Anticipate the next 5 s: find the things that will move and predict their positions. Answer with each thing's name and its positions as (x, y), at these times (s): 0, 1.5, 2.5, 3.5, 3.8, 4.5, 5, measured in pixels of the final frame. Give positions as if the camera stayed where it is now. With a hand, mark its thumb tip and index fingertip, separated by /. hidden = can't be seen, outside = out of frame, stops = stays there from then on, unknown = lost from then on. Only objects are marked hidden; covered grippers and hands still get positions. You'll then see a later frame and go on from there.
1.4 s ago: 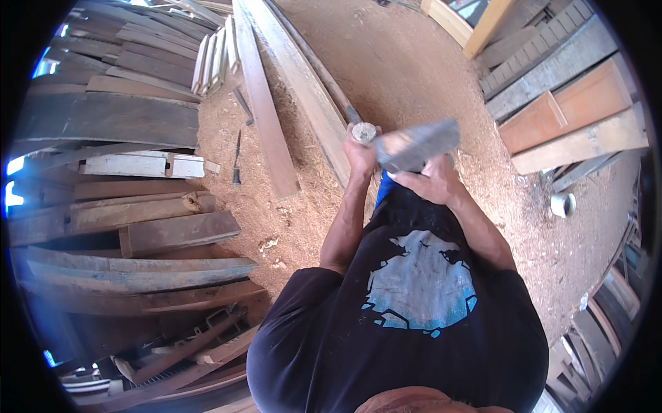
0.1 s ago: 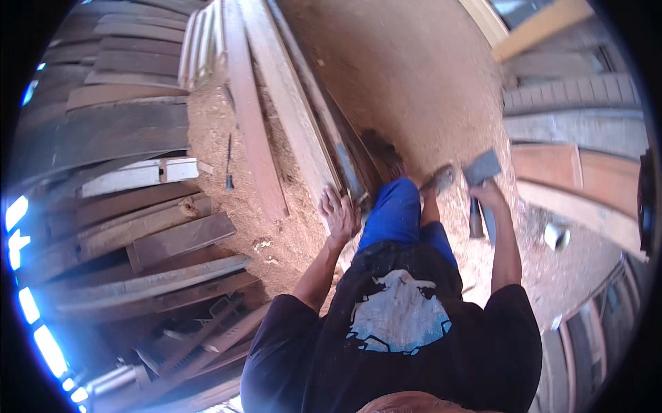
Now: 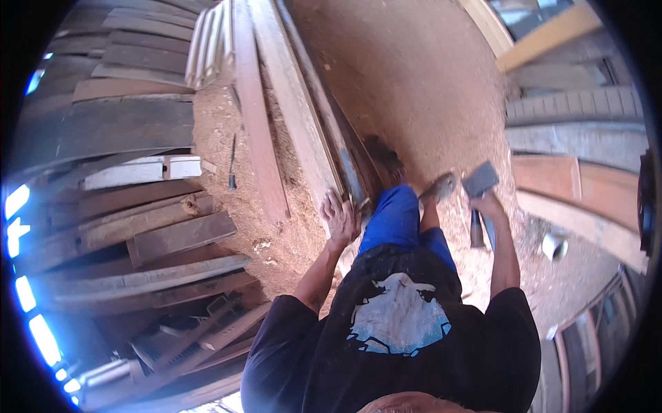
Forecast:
long pale wooden plank: (298, 112) (298, 112) (268, 29) (258, 25) (258, 25) (259, 12) (277, 12)
dark-handled steel hatchet: (482, 190) (487, 94) outside outside outside outside outside
wooden-handled chisel: (476, 225) hidden outside outside outside outside outside
left hand: (359, 213)/(347, 201) (320, 88)/(284, 84) (310, 110)/(294, 107) (278, 18)/(291, 18) (264, 25)/(279, 24) (265, 23)/(275, 24) (292, 20)/(296, 25)
right hand: (471, 205)/(474, 191) (478, 113)/(484, 114) outside outside outside outside outside

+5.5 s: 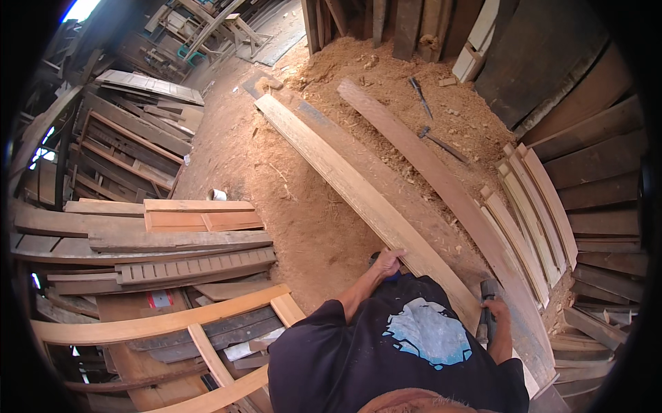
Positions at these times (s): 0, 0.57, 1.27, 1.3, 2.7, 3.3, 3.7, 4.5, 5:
long pale wooden plank: (398, 235) (311, 215) (223, 212) (221, 213) (505, 287) (511, 393) (478, 407) (434, 318) (408, 261)
dark-handled steel hatchet: (488, 297) (426, 279) (405, 247) (404, 249) (416, 394) outside outside (435, 348) (420, 310)
wooden-handled chisel: (483, 325) (422, 303) (400, 277) (398, 279) (360, 344) (405, 405) outside (443, 339) (429, 303)
left hand: (405, 250)/(405, 241) (303, 208)/(323, 202) (219, 211)/(236, 191) (216, 210)/(231, 190) (370, 315)/(384, 243) (424, 320)/(469, 298) (449, 334)/(450, 323) (404, 266)/(393, 250) (392, 228)/(384, 215)
right hand: (482, 305)/(490, 301) (420, 283)/(423, 279) (396, 251)/(398, 241) (396, 250)/(398, 241) (397, 381)/(437, 363) outside outside (453, 358)/(453, 354) (442, 322)/(441, 314)

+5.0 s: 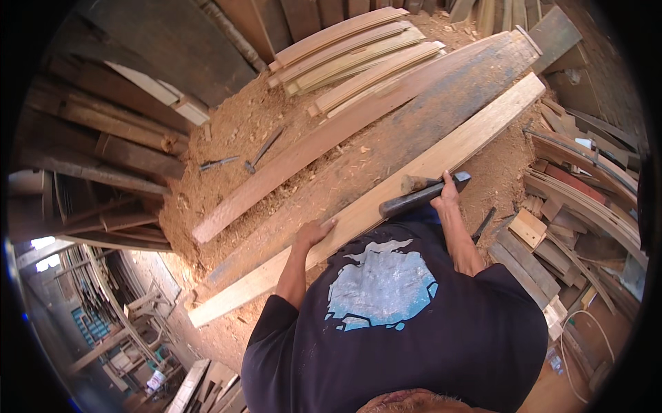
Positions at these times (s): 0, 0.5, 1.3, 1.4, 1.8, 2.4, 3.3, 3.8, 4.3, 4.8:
long pale wooden plank: (372, 206) (375, 187) (363, 170) (361, 166) (359, 169) (372, 171) (359, 178) (428, 137) (499, 70) (499, 70)
dark-handled steel hatchet: (429, 193) (432, 182) (416, 167) (417, 169) (439, 183) (447, 184) (462, 200) (485, 189) (512, 196) (508, 210)
wooden-handled chisel: (422, 183) (418, 175) (399, 163) (400, 171) (423, 177) (431, 181) (452, 188) (479, 179) (504, 186) (504, 196)
left hand: (335, 221)/(324, 225) (330, 208)/(321, 213) (323, 212)/(303, 190) (326, 217)/(306, 187) (325, 217)/(312, 181) (356, 207)/(343, 174) (333, 180)/(320, 157) (437, 130)/(431, 107) (471, 119)/(466, 99) (496, 79)/(501, 62)
right hand: (444, 169)/(437, 169) (442, 161)/(436, 162) (419, 150)/(419, 150) (417, 151)/(418, 151) (445, 166)/(444, 168) (451, 168)/(451, 170) (470, 190)/(468, 192) (495, 180)/(493, 181) (519, 188)/(518, 189) (516, 206)/(514, 205)

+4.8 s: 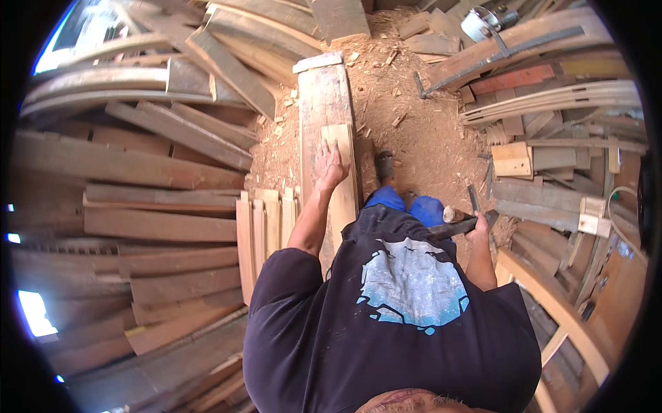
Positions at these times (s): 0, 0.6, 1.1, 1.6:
dark-handled steel hatchet: (471, 224) (452, 197) (447, 229) (426, 195)
wooden-handled chisel: (458, 216) (428, 212) (418, 242) (393, 236)
left hand: (346, 166)/(331, 140) (330, 150)/(328, 127) (338, 145)/(343, 125) (379, 250)/(402, 251)
right hand: (475, 209)/(473, 211) (443, 189)/(443, 190) (436, 221)/(438, 221) (424, 186)/(418, 190)

